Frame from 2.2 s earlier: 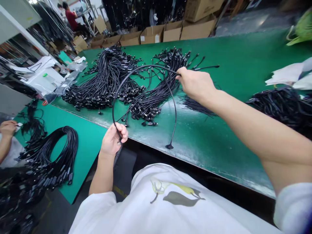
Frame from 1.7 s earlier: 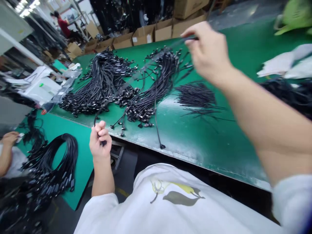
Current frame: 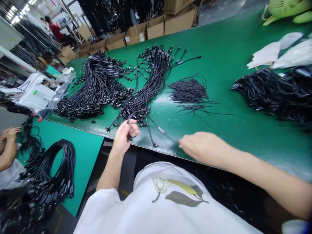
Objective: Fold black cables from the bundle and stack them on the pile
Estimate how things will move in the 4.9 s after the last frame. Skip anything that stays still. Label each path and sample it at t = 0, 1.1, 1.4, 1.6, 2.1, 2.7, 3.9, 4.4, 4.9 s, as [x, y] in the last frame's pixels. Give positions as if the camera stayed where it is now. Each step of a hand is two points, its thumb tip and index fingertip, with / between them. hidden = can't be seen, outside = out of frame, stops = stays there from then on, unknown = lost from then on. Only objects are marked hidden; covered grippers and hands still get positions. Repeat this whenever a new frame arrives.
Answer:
black cable: [139, 116] [168, 140] [173, 144] [174, 140] [180, 144] [178, 130] [195, 132] [183, 135] [171, 138]
left hand: [129, 124]/[136, 123] [170, 145]/[168, 153] [172, 141]/[177, 152] [173, 136]/[179, 145] [181, 143]/[183, 149] [179, 133]/[178, 139] unknown
right hand: [182, 144]/[185, 148] [166, 122]/[164, 125] [170, 119]/[166, 126] [172, 115]/[170, 122] [181, 114]/[179, 119] [229, 117]/[232, 120] [179, 142]/[183, 145] unknown

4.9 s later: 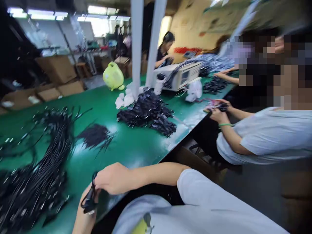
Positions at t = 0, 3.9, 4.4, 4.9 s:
black cable: hidden [94, 150] [69, 151] [82, 183]
left hand: [103, 169]/[105, 164] [50, 221]/[62, 229] outside/[47, 230] [75, 206]/[82, 194]

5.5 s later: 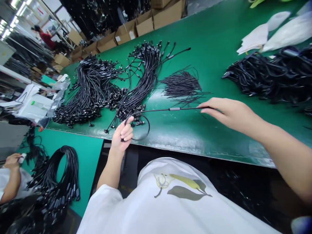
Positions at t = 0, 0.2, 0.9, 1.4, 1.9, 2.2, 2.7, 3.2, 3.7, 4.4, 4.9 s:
black cable: [141, 113] [140, 108] [164, 127] [157, 120] [168, 127] [162, 128] [163, 128] [171, 134] [175, 144] [176, 135] [160, 122]
left hand: [124, 121]/[131, 119] [134, 121]/[140, 122] [158, 127]/[164, 129] [135, 131]/[144, 134] [162, 134]/[168, 132] [160, 133]/[166, 136] [164, 133]/[165, 139] [176, 143]/[178, 148] [180, 149]/[183, 148] [172, 130]/[173, 136] [157, 121]/[164, 121]
right hand: [203, 110]/[197, 109] [193, 127]/[196, 130] [176, 122]/[178, 129] [257, 91]/[250, 100] [174, 143]/[181, 147] [170, 119]/[168, 119] [166, 123]/[169, 125] [169, 118]/[167, 120] [173, 117]/[172, 132] [178, 106]/[171, 116] [161, 137]/[163, 120]

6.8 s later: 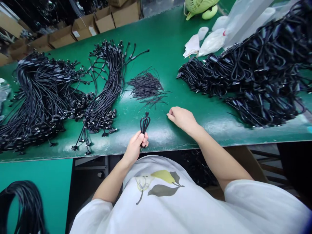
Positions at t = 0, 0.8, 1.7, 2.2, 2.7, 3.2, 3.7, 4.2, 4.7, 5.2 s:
black cable: [144, 127] [151, 139] [144, 137] [147, 128] [139, 140] [140, 136] [148, 135] outside outside hidden
black cable: hidden hidden hidden hidden hidden hidden hidden hidden [81, 102] [110, 107]
left hand: [146, 133]/[147, 137] [150, 138]/[151, 142] unknown
right hand: [169, 115]/[171, 116] [146, 144]/[149, 142] [145, 138]/[149, 136] [150, 125]/[151, 129] [144, 143]/[146, 143] [144, 138]/[143, 140] [149, 139]/[149, 133] outside [289, 37]/outside [111, 86]/[114, 88]

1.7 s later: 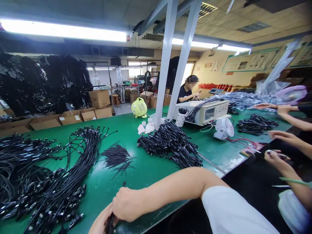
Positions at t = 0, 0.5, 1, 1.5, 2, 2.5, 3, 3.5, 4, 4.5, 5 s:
black cable: [114, 213] [117, 198] [108, 218] [109, 210] [118, 208] [188, 146] [175, 130] hidden hidden hidden hidden
black cable: hidden hidden hidden hidden hidden hidden [51, 176] [83, 176] [85, 222] [68, 190] [93, 201]
right hand: [115, 214]/[119, 210] [120, 193]/[121, 199] [114, 223]/[117, 224] [113, 212]/[113, 217] [119, 211]/[119, 205] [189, 150]/[187, 145] [168, 132]/[171, 127] [87, 158]/[89, 159] [97, 212]/[102, 212] [120, 190]/[120, 192] [99, 189]/[100, 191]

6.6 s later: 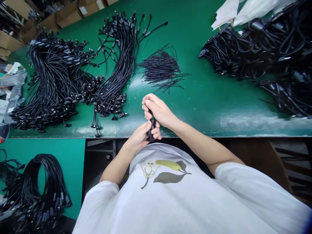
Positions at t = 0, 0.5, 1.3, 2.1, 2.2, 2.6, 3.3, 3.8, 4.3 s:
black cable: [153, 124] [135, 113] [159, 125] [152, 112] [154, 112] [152, 118] [142, 118] [145, 121] [151, 119]
black twist tie: hidden hidden hidden [167, 110] [153, 117] hidden hidden hidden hidden
left hand: [153, 118]/[159, 126] [132, 107]/[137, 111] [161, 119]/[164, 125] [152, 113]/[155, 113] [154, 113]/[157, 112] [152, 120]/[155, 121] [141, 113]/[143, 117] [140, 114]/[148, 120] [153, 122]/[153, 112]
right hand: [144, 101]/[143, 103] [142, 121]/[139, 118] [152, 98]/[152, 100] [168, 106]/[170, 108] [161, 116]/[161, 118] [153, 127]/[149, 128] [142, 118]/[146, 121] [146, 120]/[150, 125] [152, 118]/[155, 123]

